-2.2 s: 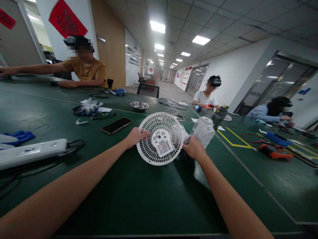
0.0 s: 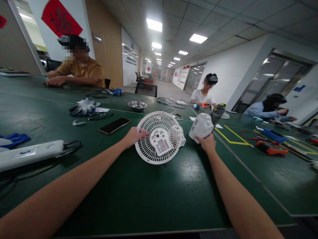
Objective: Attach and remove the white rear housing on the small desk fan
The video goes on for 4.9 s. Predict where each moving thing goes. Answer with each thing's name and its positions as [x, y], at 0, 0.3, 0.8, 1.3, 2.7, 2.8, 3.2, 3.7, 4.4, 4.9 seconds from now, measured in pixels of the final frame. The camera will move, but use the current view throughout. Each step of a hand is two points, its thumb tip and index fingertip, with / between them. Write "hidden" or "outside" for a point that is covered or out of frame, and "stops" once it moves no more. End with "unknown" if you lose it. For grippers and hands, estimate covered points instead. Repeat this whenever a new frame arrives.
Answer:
white desk fan with round grille and motor: [158, 137] [158, 138] [158, 138] [158, 138] [157, 131] [159, 131] [163, 130] [153, 144] stops
white vented rear housing: [183, 140] [183, 140] [183, 140] [183, 140] [183, 140] [183, 140] [183, 140] [183, 140] [177, 133] [171, 125]
left hand: [150, 132]/[148, 134] [150, 132]/[148, 134] [150, 132]/[148, 134] [149, 132]/[148, 134] [146, 126]/[145, 128] [146, 125]/[147, 128] [133, 117]/[145, 129] [144, 128]/[148, 130] [145, 130]/[147, 131] [147, 129]/[147, 128]
right hand: [196, 137]/[207, 134] [196, 138]/[207, 135] [197, 137]/[210, 131] [181, 135]/[185, 126] [169, 135]/[164, 135] [172, 134]/[166, 133] [177, 132]/[174, 130] [163, 147]/[168, 134] [177, 140]/[185, 129] [178, 130]/[179, 128]

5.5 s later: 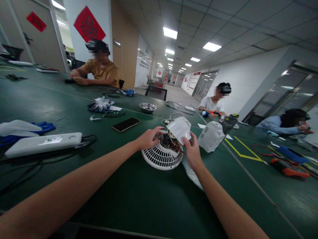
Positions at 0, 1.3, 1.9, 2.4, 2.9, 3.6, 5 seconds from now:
white vented rear housing: [180, 129] [171, 139] stops
left hand: [160, 140]/[166, 128] [165, 148]/[165, 138] stops
right hand: [183, 137]/[187, 131] [176, 147]/[179, 131] [175, 147]/[179, 132] [176, 146]/[179, 132] [175, 147]/[179, 132] [172, 150]/[177, 131] [172, 149]/[178, 132]

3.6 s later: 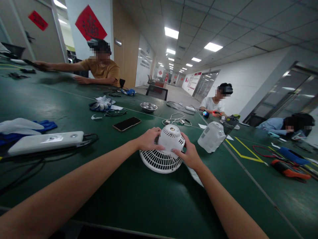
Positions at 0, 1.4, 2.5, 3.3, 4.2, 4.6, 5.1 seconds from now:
left hand: [164, 149]/[166, 137] [165, 148]/[166, 136] [168, 157]/[170, 125] [168, 157]/[173, 129] stops
right hand: [173, 149]/[179, 131] [173, 149]/[179, 132] [177, 157]/[179, 134] [177, 158]/[178, 134] [176, 158]/[178, 135] [176, 158]/[177, 135] [174, 157]/[180, 132]

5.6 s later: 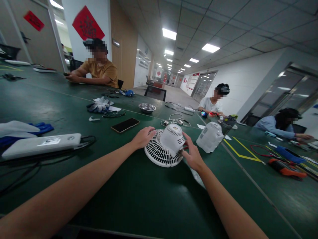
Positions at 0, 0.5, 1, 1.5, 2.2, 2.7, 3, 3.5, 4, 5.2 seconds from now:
white desk fan with round grille and motor: [163, 148] [166, 144] [169, 141] [169, 142] [166, 141] stops
white vented rear housing: [173, 139] [180, 135] [189, 136] [197, 136] [193, 142] [193, 142] [193, 142] hidden hidden hidden
stack of white housings: [210, 137] [210, 137] [210, 137] [210, 137] [214, 137] [214, 136] [222, 127] [209, 131] [219, 136] [220, 142]
left hand: [156, 131]/[156, 129] [148, 122]/[153, 124] [160, 133]/[157, 134] stops
right hand: [181, 150]/[182, 132] [178, 146]/[188, 131] [182, 141]/[173, 142] [192, 142]/[200, 133] [209, 141]/[223, 137] [205, 143]/[218, 141] [207, 135]/[222, 135] [200, 138]/[212, 135] [215, 140]/[229, 137] [217, 136]/[235, 133]

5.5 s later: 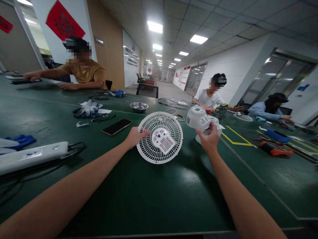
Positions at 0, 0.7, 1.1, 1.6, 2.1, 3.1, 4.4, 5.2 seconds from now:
white desk fan with round grille and motor: [160, 137] [159, 138] [161, 138] [161, 137] [161, 140] [157, 147] stops
white vented rear housing: [198, 118] [184, 134] [183, 132] [183, 132] [183, 132] [179, 132] [178, 128] [176, 127]
left hand: [151, 132]/[149, 133] [151, 132]/[149, 133] [151, 132]/[148, 133] [151, 129]/[148, 131] [140, 121]/[150, 129] [149, 131]/[151, 133] stops
right hand: [197, 129]/[209, 121] [180, 141]/[186, 138] [181, 134]/[180, 137] [173, 137]/[170, 137] [173, 140]/[181, 129] [179, 140]/[185, 129] [186, 131]/[183, 130] [184, 132]/[186, 127]

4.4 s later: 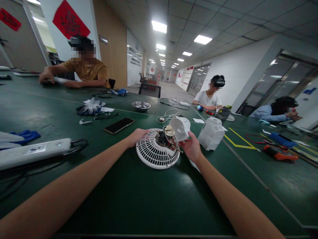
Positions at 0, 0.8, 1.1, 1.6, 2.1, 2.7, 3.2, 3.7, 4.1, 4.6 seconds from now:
white vented rear housing: [180, 128] [179, 127] [178, 127] [178, 127] [177, 127] [178, 126] [166, 133] [167, 133] [168, 131] [166, 135]
right hand: [188, 132]/[185, 131] [187, 133]/[188, 128] [185, 133]/[186, 128] [185, 133]/[186, 128] [184, 133]/[185, 128] [183, 134]/[187, 128] [173, 142]/[181, 127] [173, 143]/[178, 127] [172, 143]/[179, 128] [170, 147]/[177, 129]

